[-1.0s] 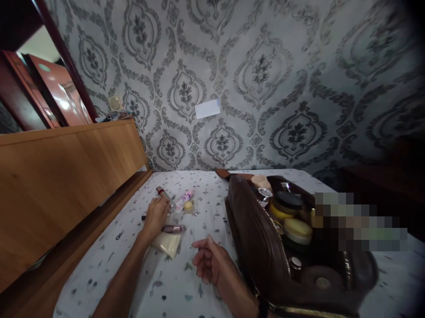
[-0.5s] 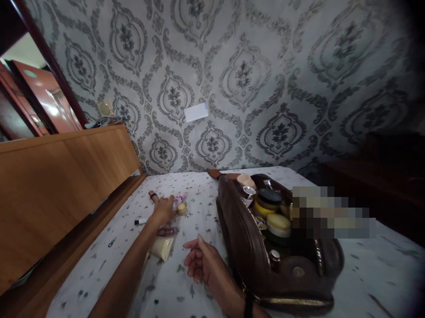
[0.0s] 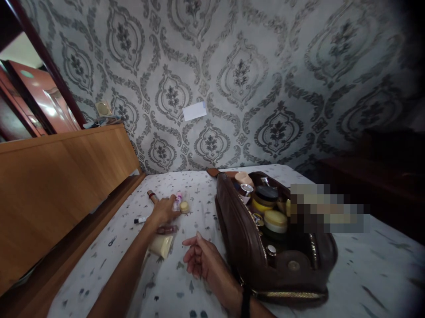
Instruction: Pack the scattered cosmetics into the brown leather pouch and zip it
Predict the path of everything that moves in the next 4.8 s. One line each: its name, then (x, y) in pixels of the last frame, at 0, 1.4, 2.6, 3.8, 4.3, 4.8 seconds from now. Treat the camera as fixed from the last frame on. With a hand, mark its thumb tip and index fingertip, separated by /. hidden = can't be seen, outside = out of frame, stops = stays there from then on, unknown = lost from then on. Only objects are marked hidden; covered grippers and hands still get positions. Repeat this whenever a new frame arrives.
small yellow-lidded cream jar: (184, 208) (194, 238) (196, 237) (192, 215) (255, 205) (274, 213)
left hand: (178, 212)/(175, 202) (195, 245)/(198, 228) (200, 241)/(197, 234) (193, 216)/(190, 205) (267, 209)/(268, 197) (285, 219)/(282, 211)
right hand: (197, 230)/(184, 244) (198, 230)/(191, 235) (198, 230)/(193, 238) (206, 233)/(189, 240) (203, 230)/(187, 241) (193, 227)/(188, 245)

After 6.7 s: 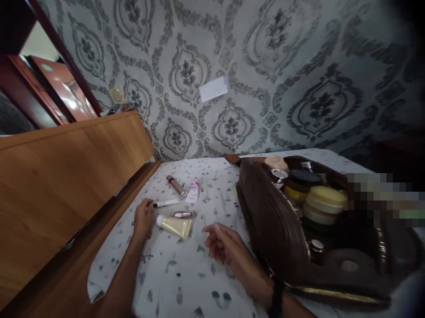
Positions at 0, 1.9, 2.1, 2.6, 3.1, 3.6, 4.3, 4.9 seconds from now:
white tube with black cap: (166, 203) (220, 201) (248, 190) (323, 196) (360, 202) (345, 197) (361, 205) (358, 204)
left hand: (151, 203)/(154, 200) (200, 181)/(198, 182) (232, 164)/(226, 161) (334, 166)/(328, 162) (356, 173)/(362, 171) (334, 183)/(335, 180) (354, 185)/(339, 182) (369, 195)/(357, 191)
right hand: (214, 222)/(203, 231) (221, 225)/(207, 236) (217, 223)/(206, 236) (208, 225)/(206, 236) (212, 219)/(205, 235) (217, 223)/(210, 242) (210, 225)/(213, 250) (210, 231)/(208, 250)

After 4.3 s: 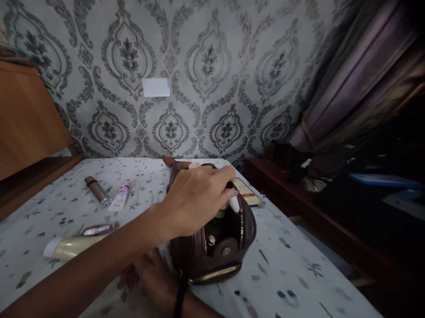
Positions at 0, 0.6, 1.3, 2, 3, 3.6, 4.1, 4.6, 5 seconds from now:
pink lip gloss: (98, 230) (98, 230) (98, 230) (98, 230) (98, 230) (98, 230) (98, 227) (99, 228) (101, 217)
left hand: (231, 188)/(224, 186) (236, 195)/(232, 192) (228, 187)/(224, 186) (231, 194)/(227, 192) (178, 187)/(183, 190) (85, 200)/(91, 200) (89, 219)/(93, 217) (95, 230)/(93, 232) (98, 221)/(97, 223)
right hand: (123, 239)/(122, 268) (123, 245)/(115, 271) (118, 243)/(117, 273) (115, 245)/(116, 275) (120, 249)/(114, 261) (114, 254)/(111, 264) (104, 258)/(105, 264) (108, 259)/(107, 265) (119, 244)/(116, 245)

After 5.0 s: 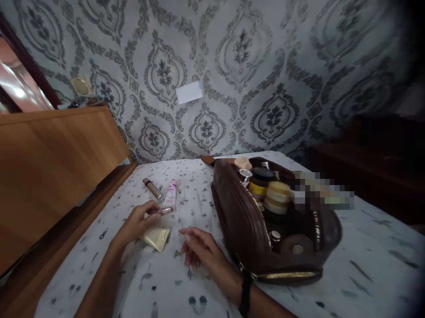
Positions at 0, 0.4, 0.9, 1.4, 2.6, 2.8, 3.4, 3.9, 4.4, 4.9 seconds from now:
pink lip gloss: (161, 211) (174, 223) (177, 223) (201, 195) (268, 189) (265, 191) (266, 188) (262, 185) stops
left hand: (161, 214)/(160, 215) (174, 224)/(174, 220) (174, 223)/(175, 217) (185, 196)/(185, 185) (264, 180)/(271, 174) (265, 180)/(269, 174) (268, 182)/(275, 173) (249, 171)/(255, 170) (175, 206)/(184, 205) (138, 203)/(144, 201)
right hand: (184, 232)/(178, 235) (191, 222)/(184, 230) (189, 226)/(185, 231) (204, 218)/(184, 231) (192, 215)/(184, 233) (194, 216)/(183, 233) (193, 214)/(185, 235) (198, 219)/(185, 233) (194, 221)/(182, 234) (189, 223)/(181, 234)

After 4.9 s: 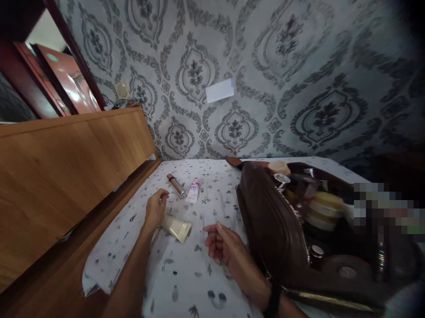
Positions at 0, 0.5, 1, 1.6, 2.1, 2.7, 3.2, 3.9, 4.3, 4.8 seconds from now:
pink squeeze tube: (193, 191) (193, 191) (193, 191) (196, 187) (198, 199) (211, 229) (211, 227) (299, 249) outside (310, 194)
left hand: (165, 196)/(170, 195) (169, 207)/(168, 211) (170, 206)/(168, 211) (199, 190)/(191, 190) (201, 203)/(196, 202) (209, 238)/(209, 222) (207, 241)/(205, 220) (239, 264)/(233, 216) (280, 233)/(317, 226) (270, 237)/(302, 225)
right hand: (216, 221)/(205, 231) (222, 221)/(206, 232) (220, 221)/(205, 231) (221, 220)/(205, 232) (226, 224)/(207, 228) (232, 225)/(213, 226) (231, 222)/(222, 227) (329, 259)/(308, 251) unknown

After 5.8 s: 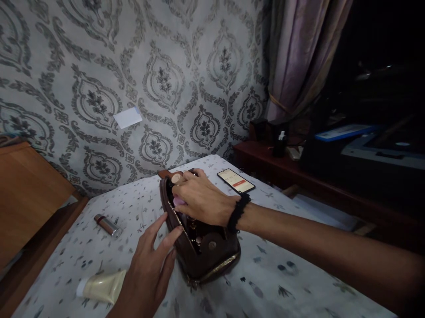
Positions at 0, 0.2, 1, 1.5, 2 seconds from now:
left hand: (167, 248)/(180, 227) (168, 247)/(180, 227) (167, 256)/(178, 232) (111, 277)/(124, 258) (71, 304)/(93, 272)
right hand: (176, 204)/(182, 205) (180, 206)/(181, 204) (190, 244)/(179, 248) unknown

